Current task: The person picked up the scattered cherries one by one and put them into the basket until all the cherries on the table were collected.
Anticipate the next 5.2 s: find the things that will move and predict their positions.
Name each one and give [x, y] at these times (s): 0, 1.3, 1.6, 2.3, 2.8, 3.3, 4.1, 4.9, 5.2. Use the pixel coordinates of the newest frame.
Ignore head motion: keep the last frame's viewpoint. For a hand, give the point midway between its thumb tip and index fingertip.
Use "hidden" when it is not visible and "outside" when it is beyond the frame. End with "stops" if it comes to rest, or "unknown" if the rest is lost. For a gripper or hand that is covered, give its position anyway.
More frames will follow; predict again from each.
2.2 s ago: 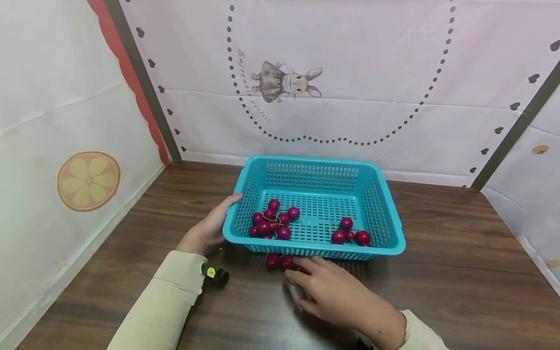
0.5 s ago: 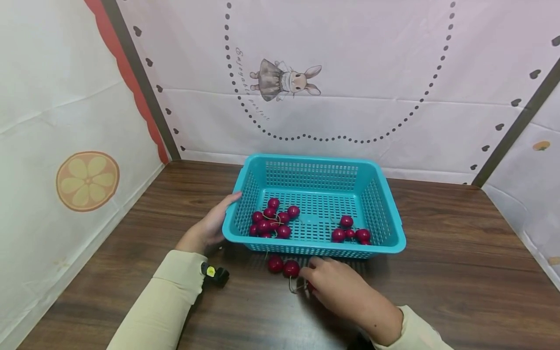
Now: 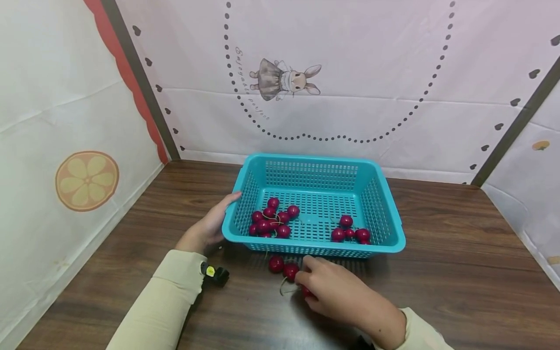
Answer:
dark red cherry: [307, 292] [337, 210] [335, 214] [336, 221] stops
right hand: [290, 290] [317, 212] [316, 215] [319, 220] [319, 223] [315, 207] [301, 216] [270, 279] [271, 281]

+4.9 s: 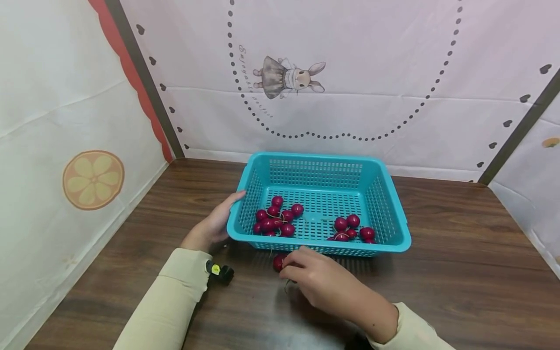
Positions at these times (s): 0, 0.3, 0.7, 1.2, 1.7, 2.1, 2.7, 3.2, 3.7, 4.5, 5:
dark red cherry: hidden hidden hidden [295, 279] [296, 279] [298, 279] [296, 279] [293, 268] [331, 212] [349, 218] [346, 222]
right hand: [273, 277] [275, 280] [278, 277] [280, 279] [282, 277] [283, 277] [281, 278] [275, 272] [310, 216] [328, 221] [328, 226]

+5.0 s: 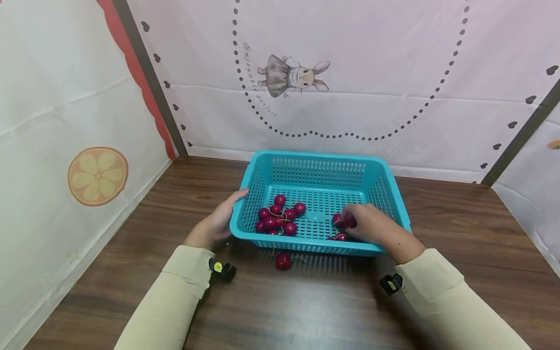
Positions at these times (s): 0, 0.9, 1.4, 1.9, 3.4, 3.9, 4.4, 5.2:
dark red cherry: [283, 262] [283, 262] [283, 262] [283, 262] hidden hidden [299, 261] [355, 208]
right hand: [330, 225] [331, 208] [297, 235] [262, 283] [277, 277] [277, 280] [280, 260] [335, 211]

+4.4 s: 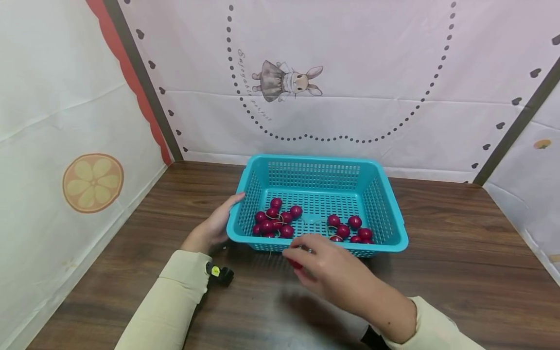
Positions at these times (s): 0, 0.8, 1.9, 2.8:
dark red cherry: [296, 262] [350, 209] [351, 220] hidden
right hand: [277, 262] [331, 212] [332, 221] unknown

